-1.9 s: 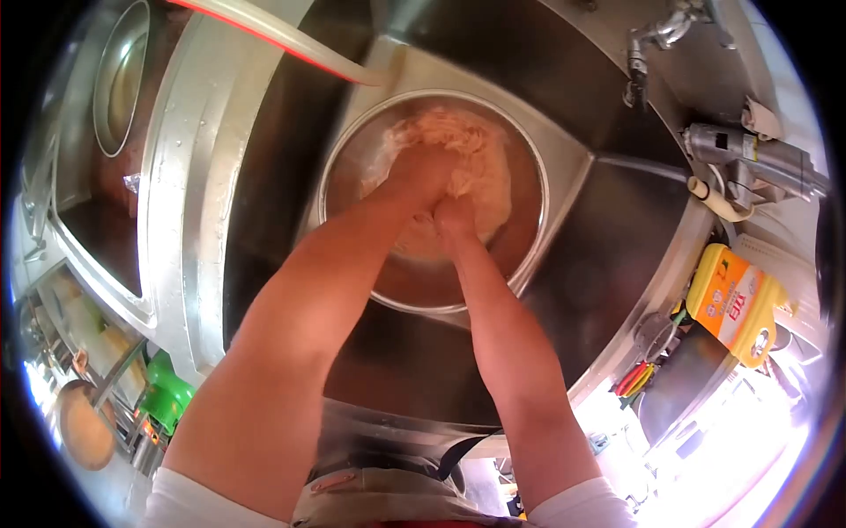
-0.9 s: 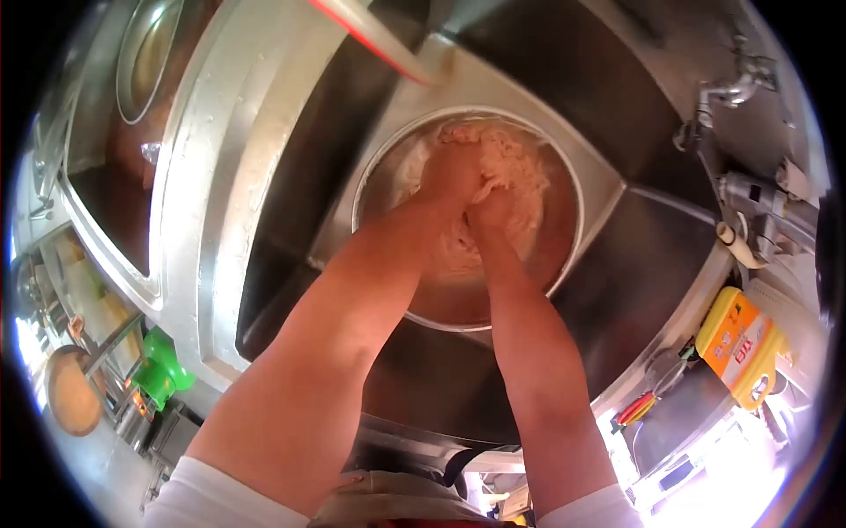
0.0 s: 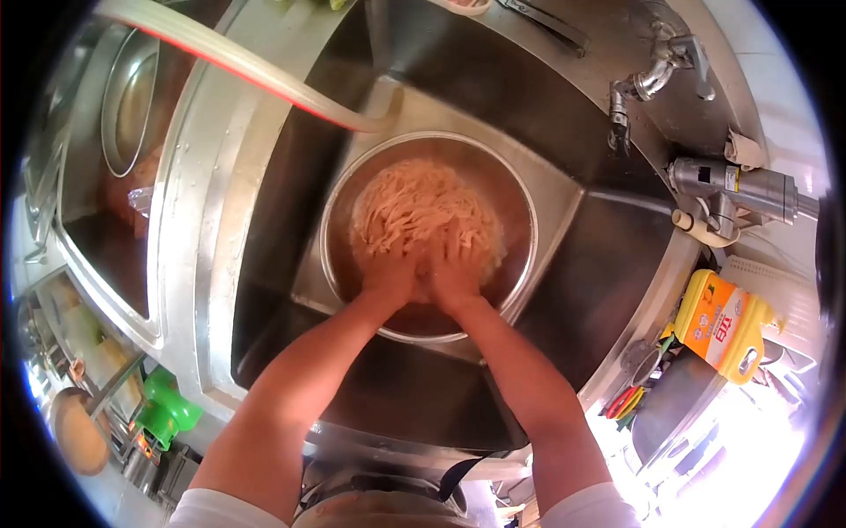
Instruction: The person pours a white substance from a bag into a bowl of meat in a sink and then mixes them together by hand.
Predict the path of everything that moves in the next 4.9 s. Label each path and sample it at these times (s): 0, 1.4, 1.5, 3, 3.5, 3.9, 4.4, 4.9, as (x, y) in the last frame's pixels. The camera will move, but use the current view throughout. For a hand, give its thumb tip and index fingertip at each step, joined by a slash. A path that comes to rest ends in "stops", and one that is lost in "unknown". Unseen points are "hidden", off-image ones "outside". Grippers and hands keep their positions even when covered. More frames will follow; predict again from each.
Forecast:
pile of raw pink meat strips: (423, 218) (427, 234) (412, 235) (427, 225) (442, 220) (423, 251) (424, 247) (424, 236)
left hand: (427, 268)/(421, 241) (435, 213)/(433, 195) (415, 267)/(416, 245) (433, 223)/(434, 222) (457, 194)/(459, 187) (437, 212)/(437, 193) (422, 251)/(423, 221) (413, 269)/(411, 241)
right hand: (431, 261)/(441, 230) (436, 229)/(448, 212) (433, 279)/(442, 261) (443, 236)/(449, 222) (435, 240)/(441, 235) (450, 197)/(459, 194) (430, 248)/(439, 224) (427, 276)/(440, 250)

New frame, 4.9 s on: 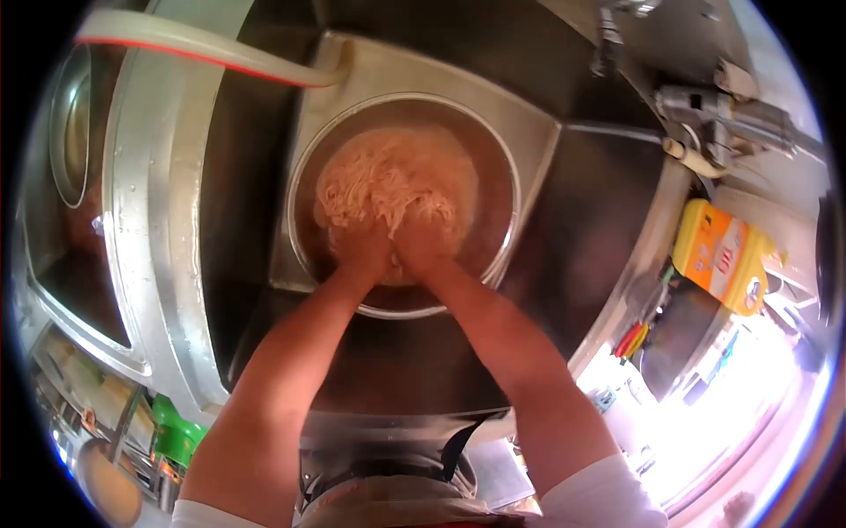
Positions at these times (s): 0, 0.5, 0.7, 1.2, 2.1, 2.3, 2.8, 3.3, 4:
pile of raw pink meat strips: (394, 191) (398, 197) (400, 211) (403, 200) (402, 200) (394, 202) (398, 199) (398, 211) (397, 200)
left hand: (388, 229)/(381, 199) (398, 187)/(396, 169) (397, 162)/(403, 159) (412, 183)/(392, 175) (401, 228)/(401, 201) (386, 218)/(378, 200) (379, 187)/(384, 178) (392, 235)/(377, 203) (403, 221)/(391, 194)
right hand: (405, 234)/(413, 203) (429, 190)/(437, 170) (398, 157)/(392, 153) (414, 193)/(412, 176) (415, 231)/(411, 214) (407, 240)/(407, 228) (439, 176)/(436, 169) (402, 250)/(401, 218) (412, 222)/(413, 210)

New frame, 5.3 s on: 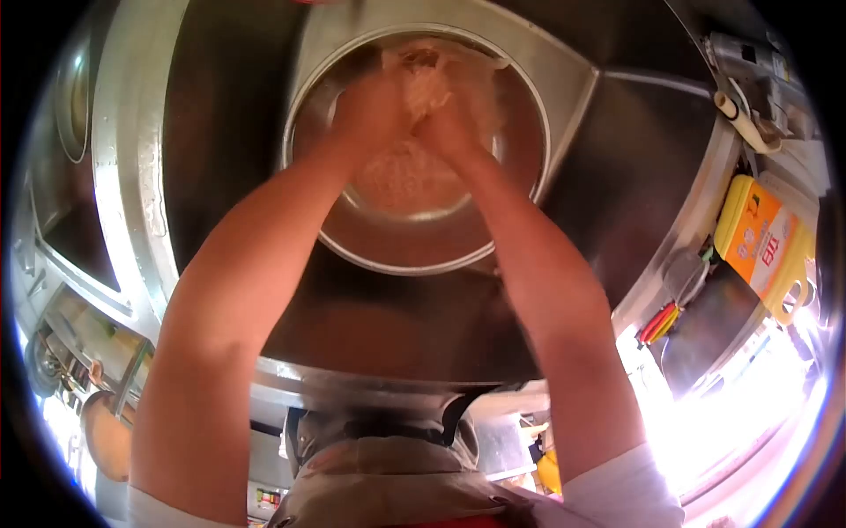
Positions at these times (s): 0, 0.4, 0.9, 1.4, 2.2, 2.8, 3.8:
pile of raw pink meat strips: (418, 129) (412, 142) (406, 139) (403, 132) (417, 120) (407, 150) (414, 141)
left hand: (409, 122)/(401, 90) (403, 127)/(389, 96) (402, 165)/(390, 144) (386, 105)/(382, 91) (392, 90)/(388, 87) (399, 104)/(406, 101) (403, 170)/(393, 124)
right hand: (415, 128)/(418, 100) (415, 137)/(429, 107) (423, 183)/(423, 171) (446, 121)/(443, 122) (406, 106)/(419, 88) (408, 108)/(407, 103) (420, 155)/(423, 120)

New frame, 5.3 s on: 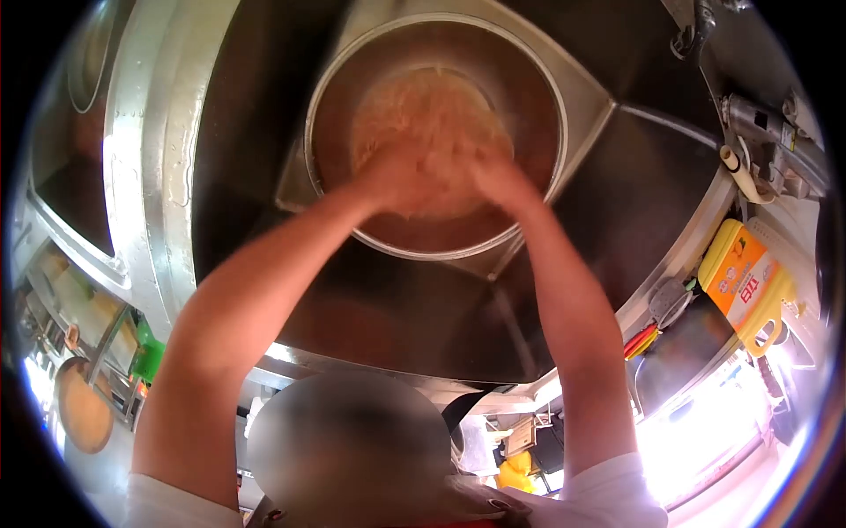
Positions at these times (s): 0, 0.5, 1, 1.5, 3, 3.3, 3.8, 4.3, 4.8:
pile of raw pink meat strips: (431, 143) (442, 118) (431, 129) (435, 145) (444, 118) (432, 146) (429, 144) (435, 121) (441, 109)
left hand: (443, 177)/(452, 143) (450, 96)/(444, 88) (436, 118)/(421, 101) (414, 130)/(407, 122) (457, 104)/(461, 89) (453, 95)/(432, 59) (422, 148)/(416, 114) (413, 196)/(412, 160) (452, 110)/(455, 100)
right hand: (458, 152)/(456, 139) (446, 124)/(460, 99) (404, 174)/(412, 153) (449, 110)/(451, 106) (447, 146)/(445, 144) (458, 64)/(456, 66) (431, 167)/(438, 136) (429, 177)/(437, 147) (475, 133)/(470, 125)

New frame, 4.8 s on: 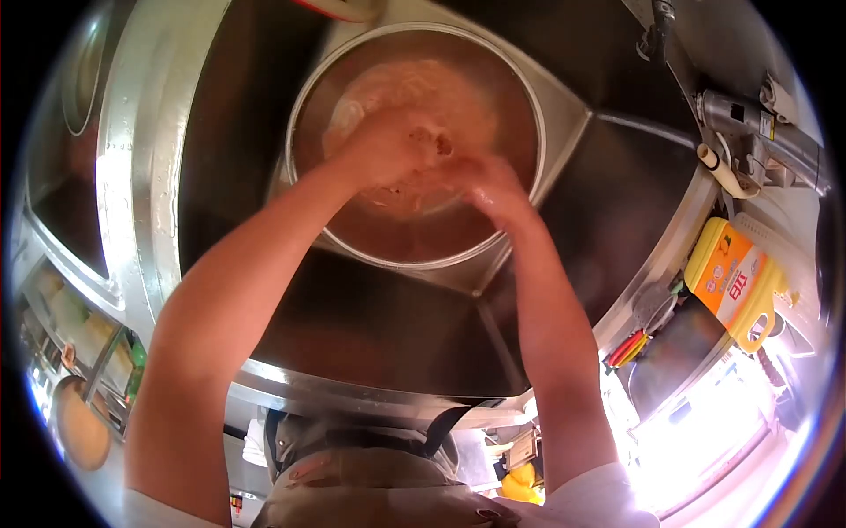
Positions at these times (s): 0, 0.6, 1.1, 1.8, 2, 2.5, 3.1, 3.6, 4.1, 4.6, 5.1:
pile of raw pink meat strips: (414, 132) (410, 151) (399, 139) (414, 160) (406, 149) (405, 157) (409, 168) (408, 160) (414, 159) (418, 150) (408, 159)
left hand: (424, 133)/(428, 121) (414, 165)/(397, 136) (406, 175)/(390, 150) (398, 174)/(390, 151) (407, 114)/(399, 103) (392, 190)/(389, 176) (392, 109)/(387, 110) (384, 149)/(364, 154) (409, 194)/(400, 170) (418, 129)/(419, 120) (408, 194)/(414, 158)
right hand: (448, 153)/(444, 145) (419, 188)/(422, 154) (414, 179)/(425, 146) (399, 169)/(416, 135) (401, 129)/(411, 111) (412, 201)/(415, 189) (421, 112)/(431, 101) (389, 188)/(396, 176) (426, 197)/(428, 176) (423, 167)/(416, 167) (403, 184)/(399, 175)

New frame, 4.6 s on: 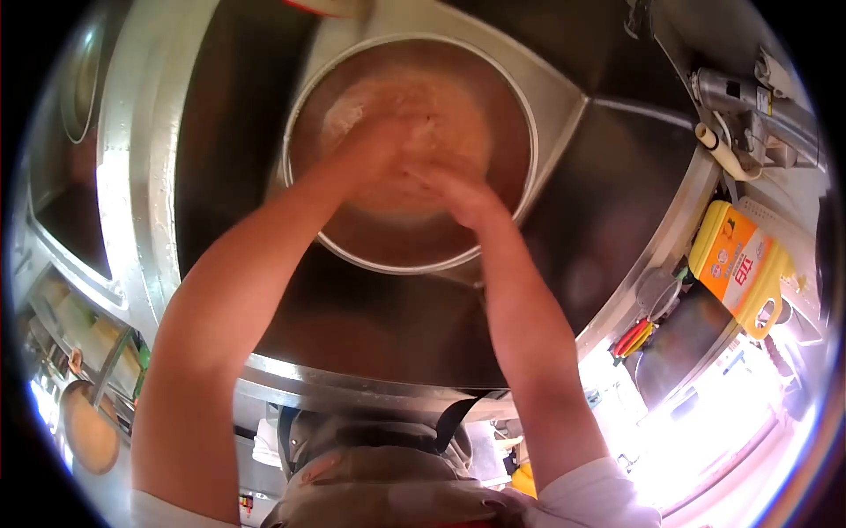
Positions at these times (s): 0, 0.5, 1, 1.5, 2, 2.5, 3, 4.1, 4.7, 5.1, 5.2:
pile of raw pink meat strips: (410, 140) (400, 149) (415, 134) (411, 140) (404, 154) (407, 132) (428, 131) (416, 132) (410, 157) (414, 154) (419, 139)
left hand: (409, 119)/(411, 111) (401, 184)/(406, 149) (400, 112)/(394, 86) (421, 116)/(393, 93) (384, 172)/(389, 133) (399, 182)/(398, 156) (433, 115)/(428, 98) (420, 109)/(420, 94) (394, 202)/(403, 167) (405, 135)/(395, 134) (410, 109)/(397, 110)
right hand: (415, 156)/(409, 158) (396, 174)/(393, 167) (417, 137)/(432, 121) (389, 192)/(396, 159) (427, 159)/(426, 132) (419, 189)/(425, 162) (407, 153)/(404, 146) (406, 150)/(412, 130) (391, 178)/(382, 165) (423, 146)/(432, 120) (423, 138)/(430, 114)

